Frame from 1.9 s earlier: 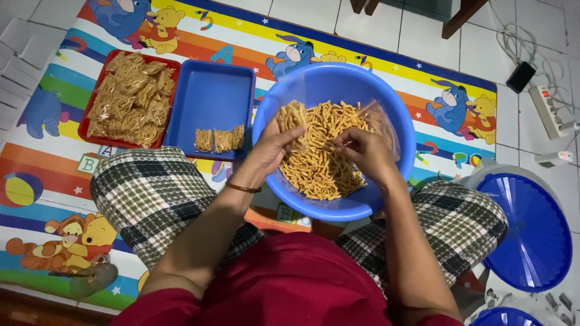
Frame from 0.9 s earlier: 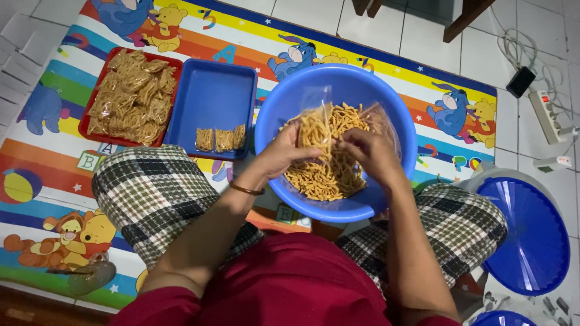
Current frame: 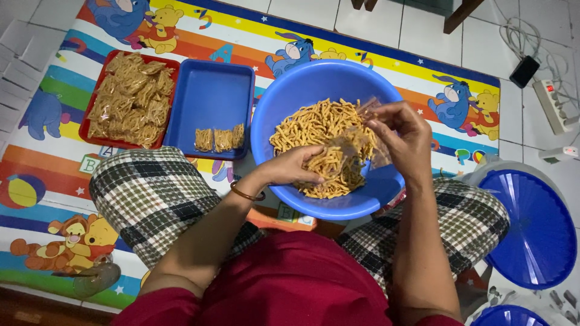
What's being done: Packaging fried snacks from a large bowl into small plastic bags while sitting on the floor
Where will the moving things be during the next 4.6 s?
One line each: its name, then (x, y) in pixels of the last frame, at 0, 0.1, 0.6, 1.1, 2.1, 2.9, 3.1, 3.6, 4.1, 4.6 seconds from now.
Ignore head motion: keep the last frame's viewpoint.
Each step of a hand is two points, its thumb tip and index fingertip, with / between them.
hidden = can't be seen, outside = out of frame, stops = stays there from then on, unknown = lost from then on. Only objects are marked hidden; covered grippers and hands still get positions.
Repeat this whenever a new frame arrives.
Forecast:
small clear plastic bag filled with snack sticks: (333, 158) (333, 159) (329, 156) (327, 153) (321, 146) (307, 120) (311, 121) (322, 132) (329, 156) (322, 221)
left hand: (318, 184)/(329, 156) (319, 184)/(331, 153) (322, 177)/(331, 150) (322, 170)/(327, 146) (322, 157)/(320, 137) (297, 112)/(303, 107) (300, 113)/(299, 109) (318, 160)/(319, 127) (323, 186)/(329, 157) (319, 243)/(329, 215)
right hand: (370, 122)/(377, 111) (359, 130)/(366, 113) (351, 144)/(345, 137) (350, 135)/(352, 149) (342, 155)/(340, 148) (329, 167)/(335, 165) (323, 167)/(332, 164) (360, 131)/(363, 120) (378, 124)/(374, 120) (366, 178)/(354, 173)

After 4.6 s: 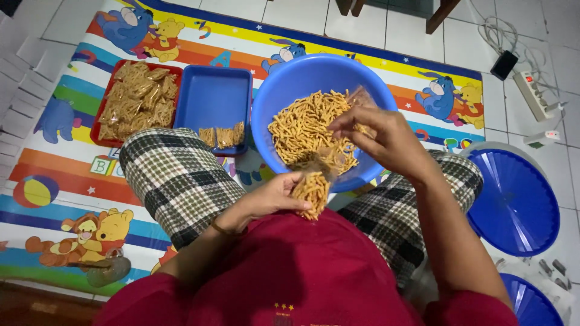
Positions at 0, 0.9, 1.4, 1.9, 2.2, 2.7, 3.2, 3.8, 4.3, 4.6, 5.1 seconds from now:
small clear plastic bag filled with snack sticks: (313, 190) (307, 196) (302, 201) (302, 202) (304, 198) (298, 199) (294, 187) (288, 191) (291, 190) stops
left hand: (311, 209)/(319, 186) (314, 204)/(318, 190) (309, 201)/(314, 192) (308, 203)/(312, 190) (309, 197)/(315, 189) (299, 188)/(306, 181) (296, 175)/(301, 174) (287, 190)/(306, 181) (282, 185)/(305, 175) (282, 182)/(301, 171) (284, 179)/(306, 175)
right hand: (345, 136)/(335, 132) (328, 172)/(320, 164) (319, 180)/(310, 175) (308, 191)/(298, 174) (315, 172)/(307, 155) (294, 178)/(283, 159) (294, 138)/(283, 130) (328, 154)/(330, 146) (339, 123)/(341, 121) (329, 129)/(333, 124) (300, 162)/(297, 146)

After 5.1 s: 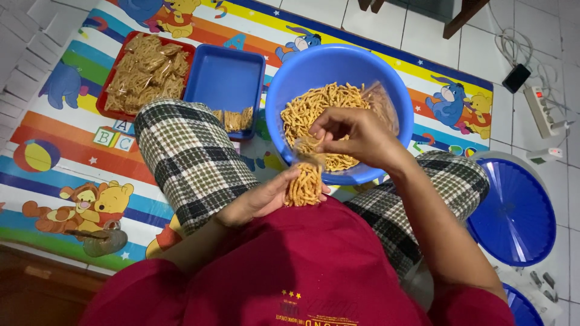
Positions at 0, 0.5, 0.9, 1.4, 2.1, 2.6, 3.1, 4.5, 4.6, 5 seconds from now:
left hand: (297, 168)/(319, 166) (297, 165)/(322, 171) (298, 165)/(323, 177) (297, 166)/(322, 178) (307, 194)/(314, 173) (308, 205)/(317, 175) (309, 199)/(317, 174) (310, 160)/(314, 159) (309, 164)/(314, 161) (307, 168)/(312, 169)
right hand: (318, 152)/(316, 135) (314, 152)/(316, 147) (317, 167)/(316, 165) (308, 162)/(315, 172) (314, 184)/(315, 175) (315, 184)/(317, 186) (316, 178)/(318, 178) (310, 147)/(316, 141) (307, 146)/(313, 138) (312, 140)/(322, 140)

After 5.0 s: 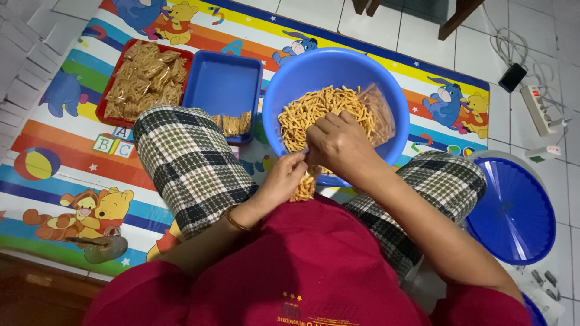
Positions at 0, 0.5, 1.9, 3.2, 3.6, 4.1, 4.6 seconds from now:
small clear plastic bag filled with snack sticks: (304, 182) (305, 180) (316, 198) (316, 151) (283, 95) (187, 123) (187, 132)
stack of empty clear zip bags: (378, 113) (378, 113) (378, 113) (378, 113) (378, 113) (378, 113) (365, 122)
left hand: (303, 170)/(308, 171) (308, 161)/(316, 153) (315, 181)/(324, 182) (298, 149)/(303, 131) (281, 101)/(275, 95) (190, 121)/(182, 121) (188, 137)/(180, 136)
right hand: (308, 142)/(317, 142) (443, 129)/(447, 137) (330, 183)/(326, 179) (314, 160)/(308, 133) (293, 117)/(313, 67) (383, 95)/(389, 85) (369, 127)/(373, 114)

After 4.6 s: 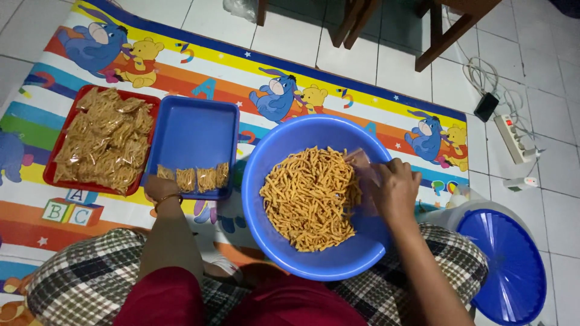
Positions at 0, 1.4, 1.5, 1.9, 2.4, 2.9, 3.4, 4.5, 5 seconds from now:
stack of empty clear zip bags: (364, 179) (366, 177) (366, 178) (366, 180) (360, 185) (371, 168) (427, 155) (414, 161) (404, 161)
left hand: (168, 181)/(158, 180) (355, 163)/(354, 146) (354, 161)/(357, 154) (357, 165)/(364, 150) (357, 171)/(360, 169) (379, 159)/(380, 156) (382, 186)/(363, 167) (364, 160)/(366, 153) (358, 193)/(360, 176)
right hand: (369, 183)/(372, 170) (384, 184)/(383, 156) (381, 183)/(383, 155) (380, 179)/(376, 160) (385, 177)/(380, 155) (398, 157)/(380, 146) (423, 155)/(428, 152) (413, 158)/(414, 154) (402, 160)/(413, 149)

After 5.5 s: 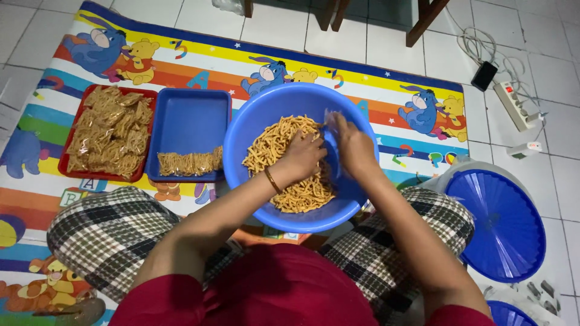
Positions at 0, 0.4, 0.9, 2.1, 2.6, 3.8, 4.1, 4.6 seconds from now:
stack of empty clear zip bags: (335, 145) (334, 153) (335, 153) (299, 154) stops
single empty clear zip bag: hidden hidden hidden (292, 169) (293, 168) (285, 161) (282, 153) (295, 169)
left hand: (319, 170)/(322, 154) (302, 175)/(309, 162) (296, 159)/(299, 149) (291, 152)/(284, 144) (289, 152)/(284, 139) (274, 144)/(260, 155) (278, 148)/(273, 136) (290, 152)/(291, 150)
right hand: (340, 134)/(334, 114) (344, 125)/(348, 129) (351, 125)/(353, 123) (300, 158)/(301, 136) (295, 157)/(300, 140) (319, 142)/(325, 138) (348, 139)/(355, 122) (298, 150)/(300, 145)

